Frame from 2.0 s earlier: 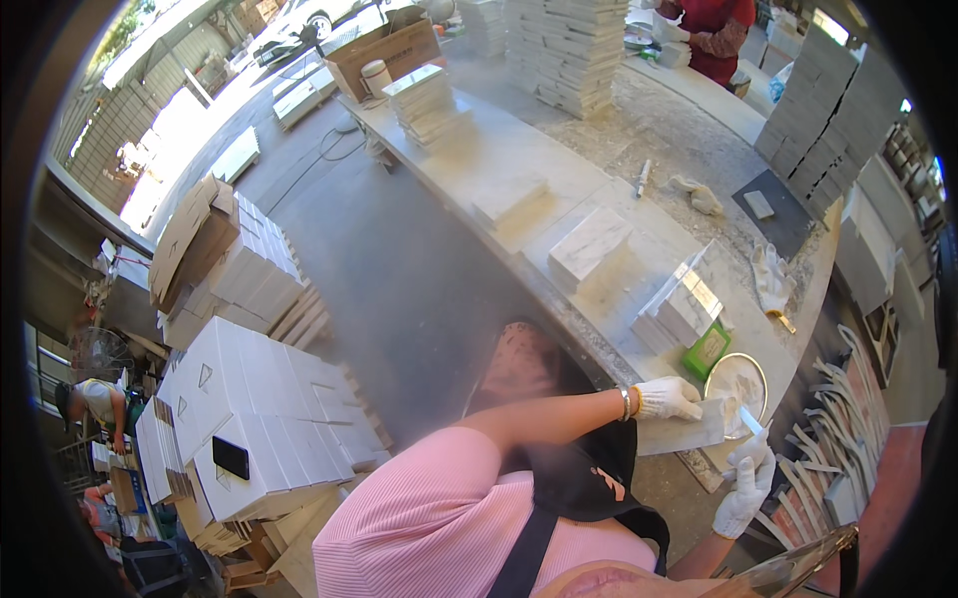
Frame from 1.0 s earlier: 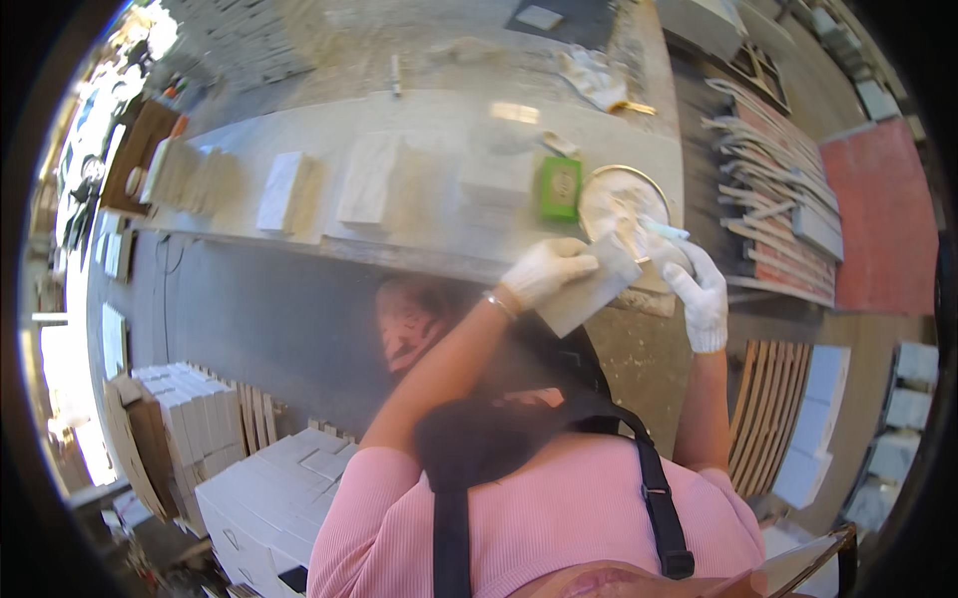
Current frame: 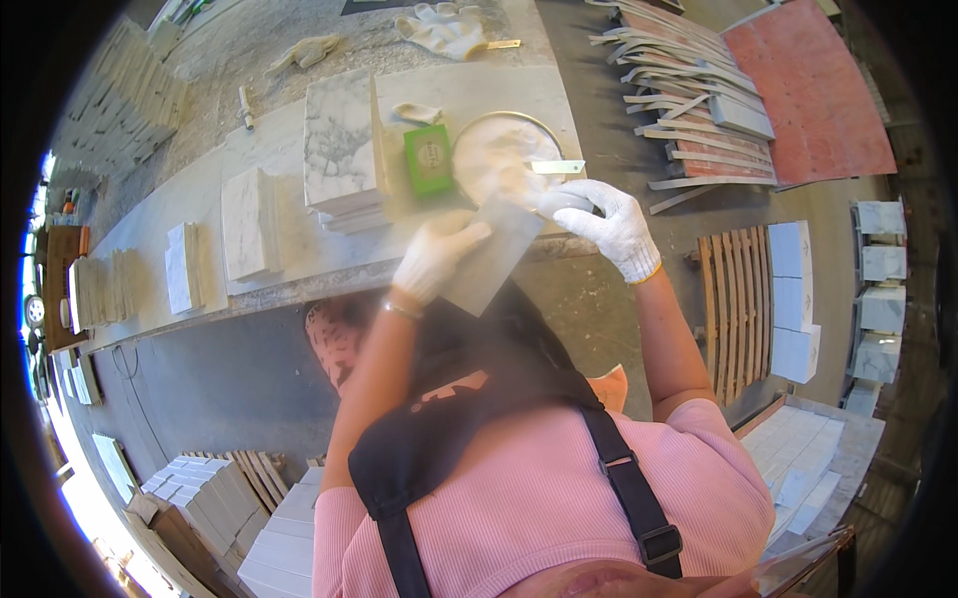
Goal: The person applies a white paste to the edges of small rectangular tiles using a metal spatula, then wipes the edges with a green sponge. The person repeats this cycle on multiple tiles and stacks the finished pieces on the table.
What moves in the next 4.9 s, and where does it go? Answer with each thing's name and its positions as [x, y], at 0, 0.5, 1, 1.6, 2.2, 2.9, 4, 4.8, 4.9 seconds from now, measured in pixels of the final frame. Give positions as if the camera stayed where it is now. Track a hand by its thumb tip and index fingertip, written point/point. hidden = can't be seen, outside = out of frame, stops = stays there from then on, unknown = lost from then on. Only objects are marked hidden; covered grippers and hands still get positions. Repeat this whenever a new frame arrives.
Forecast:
small rectangular white marble tile: [493, 257] [492, 257] [492, 257] [488, 255] [488, 253] [513, 245] [503, 245] stops
flat metal spatula blade: [557, 167] [557, 167] [557, 167] [557, 167] [557, 167] [549, 163] [538, 182] [535, 188] [541, 190]
small white squeeze bottle: [564, 203] [564, 203] [563, 203] [529, 73] [481, 95] stops
left hand: [485, 229]/[488, 232] [484, 229]/[488, 230] [485, 232]/[488, 232] [486, 231]/[483, 237] [483, 235]/[481, 230] [501, 211]/[510, 207] [490, 223]/[492, 218] stops
right hand: [561, 215]/[555, 193] [562, 216]/[557, 193] [561, 216]/[555, 193] [528, 93]/[528, 70] [537, 92]/[533, 72] [569, 163]/[563, 157] [565, 191]/[557, 175] [569, 191]/[559, 176] [575, 193]/[565, 177]

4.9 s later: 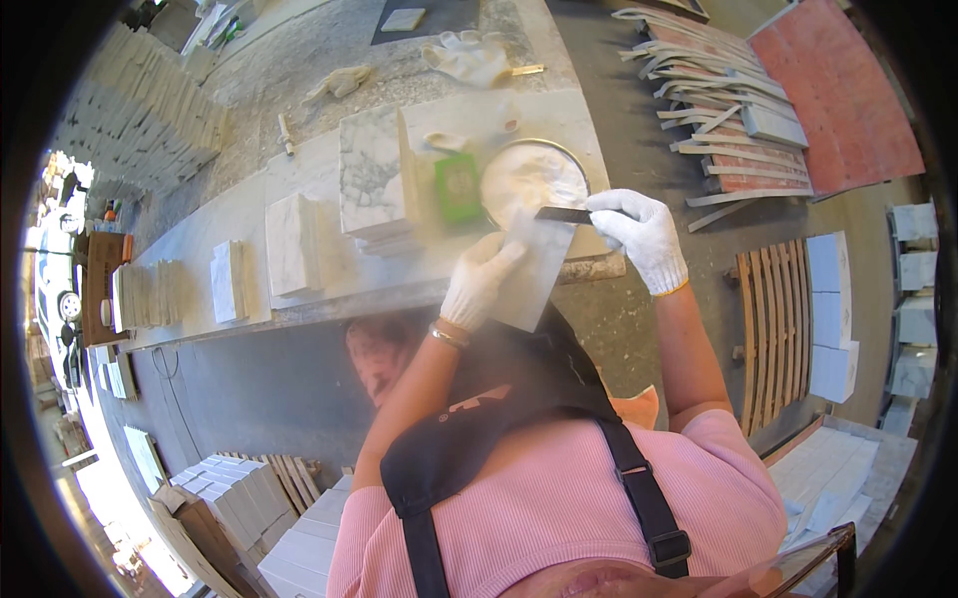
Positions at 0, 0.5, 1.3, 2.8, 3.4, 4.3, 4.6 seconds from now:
flat metal spatula blade: [566, 215] [565, 183] [576, 182] stops
small white squeeze bottle: [510, 121] [510, 121] [509, 128] [584, 213] [590, 178] [598, 126] [542, 107]
right hand: [598, 217]/[588, 202] [572, 172]/[574, 167] [506, 123]/[500, 109] [576, 233]/[576, 207] unknown

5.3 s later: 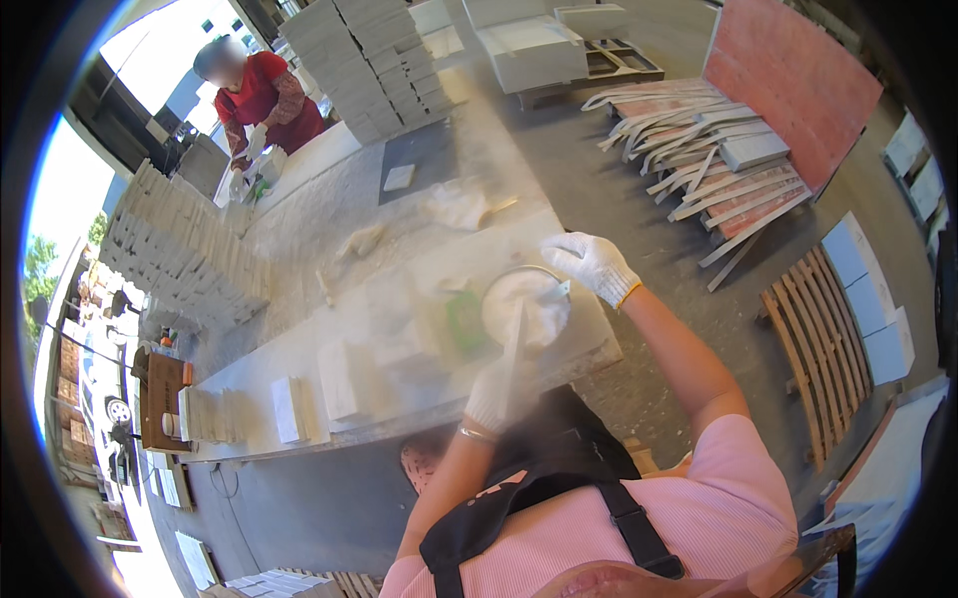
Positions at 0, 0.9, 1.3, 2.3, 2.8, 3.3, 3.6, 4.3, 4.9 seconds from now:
small rectangular white marble tile: [513, 356] [381, 378] [390, 324] [425, 328] [432, 330] stops
flat metal spatula blade: [557, 292] [546, 294] [523, 325] [498, 303] [437, 311] [431, 319] [428, 346] [427, 331] [420, 338]
left hand: [523, 363]/[534, 358] [383, 342]/[383, 332] [399, 303]/[401, 298] [418, 307]/[418, 286] [422, 304]/[418, 282] [424, 303]/[423, 287] [421, 299]/[415, 280] stops
right hand: [544, 261]/[543, 246] [567, 302]/[556, 285] [549, 330]/[544, 321] [525, 308]/[518, 300] [471, 301]/[459, 293] [472, 316]/[464, 308] [472, 344]/[462, 332] [471, 324]/[464, 312] [465, 334]/[456, 320]

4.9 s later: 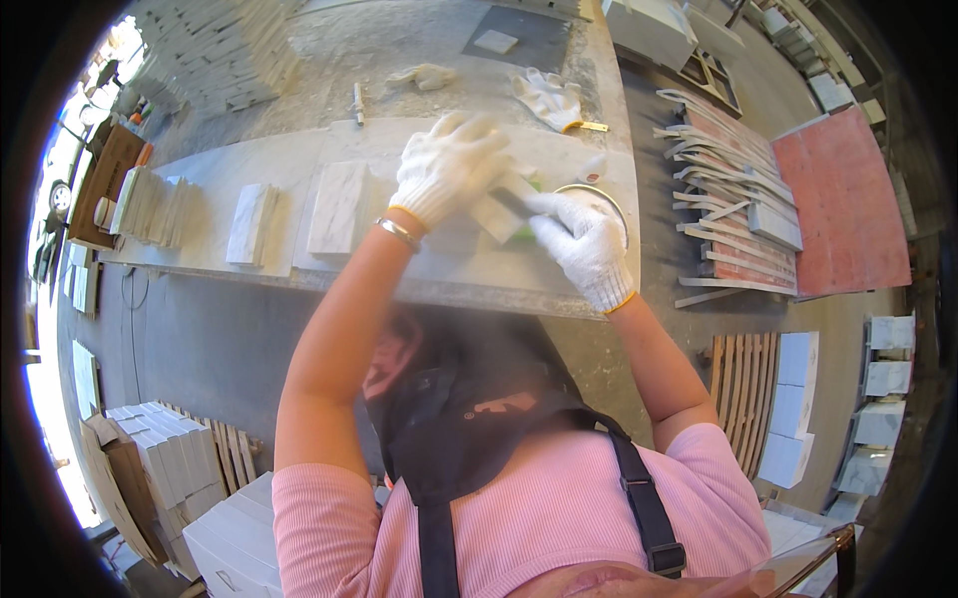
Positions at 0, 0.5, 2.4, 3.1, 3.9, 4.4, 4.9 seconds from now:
small rectangular white marble tile: [491, 203] [495, 196] [489, 186] [495, 184] [484, 193] [492, 200] [495, 198]
flat metal spatula blade: [513, 203] [502, 247] [536, 184] [613, 253] stops
green sponge block: [525, 218] [525, 218] [525, 218] [536, 202] [546, 186] stops
left hand: [502, 162]/[499, 140] [501, 162]/[500, 141] [494, 220]/[494, 153] [494, 227]/[494, 148] [489, 234]/[506, 156] stops
right hand: [537, 224]/[531, 204] [531, 268]/[523, 243] [510, 195]/[506, 170] [475, 193]/[477, 182] [546, 182]/[549, 154] [537, 175]/[555, 141] [542, 174]/[555, 153]

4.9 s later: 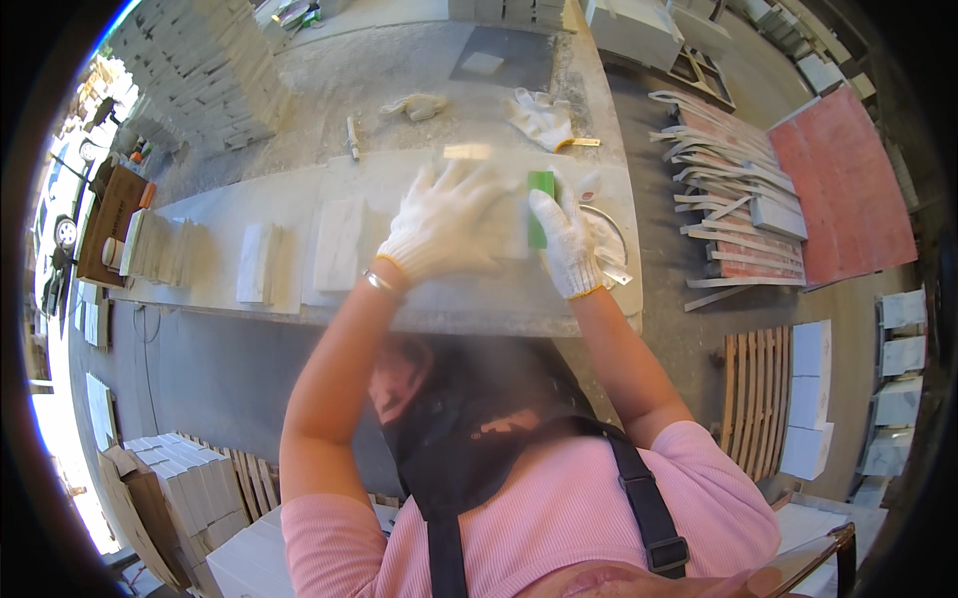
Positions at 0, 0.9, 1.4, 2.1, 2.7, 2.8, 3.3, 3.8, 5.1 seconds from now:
green sponge block: [540, 208] [533, 213] [524, 235] [520, 243] [536, 200] [533, 204] [527, 232] [529, 239] [528, 225]
right hand: [535, 200]/[547, 176] [519, 231]/[543, 177] [520, 247]/[539, 189] [513, 251]/[536, 193] [516, 222]/[531, 174] [516, 225]/[535, 173] [519, 244]/[538, 185] [521, 254]/[539, 202] [519, 249]/[532, 189]

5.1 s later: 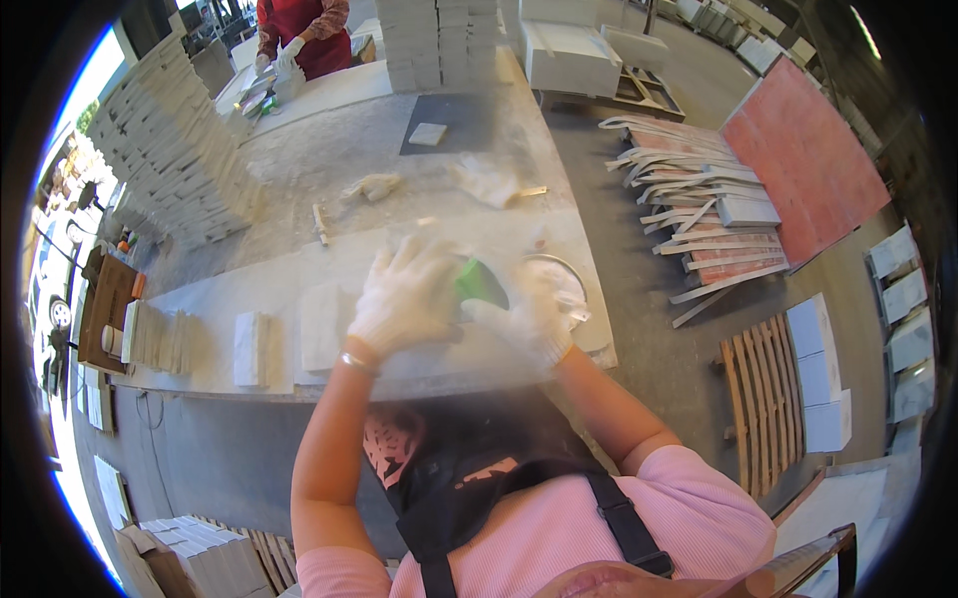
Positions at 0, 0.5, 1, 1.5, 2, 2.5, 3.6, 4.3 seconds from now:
small rectangular white marble tile: [443, 298] [448, 293] [446, 292] [444, 320] [449, 349] [480, 373] [479, 351] [475, 338]
green sponge block: [479, 286] [482, 260] [494, 240] [462, 261] stops
left hand: [453, 335]/[452, 263] [451, 331]/[453, 260] [447, 326]/[448, 259] [453, 329]/[439, 282] [463, 372]/[434, 316] [499, 408]/[460, 338] [485, 375]/[491, 344] [461, 358]/[475, 336]
right hand: [475, 309]/[477, 252] [471, 281]/[476, 245] [487, 227]/[487, 212] [491, 273]/[474, 252] [511, 374]/[492, 328] [515, 375]/[495, 329] [492, 362]/[484, 333] [574, 319]/[578, 299]

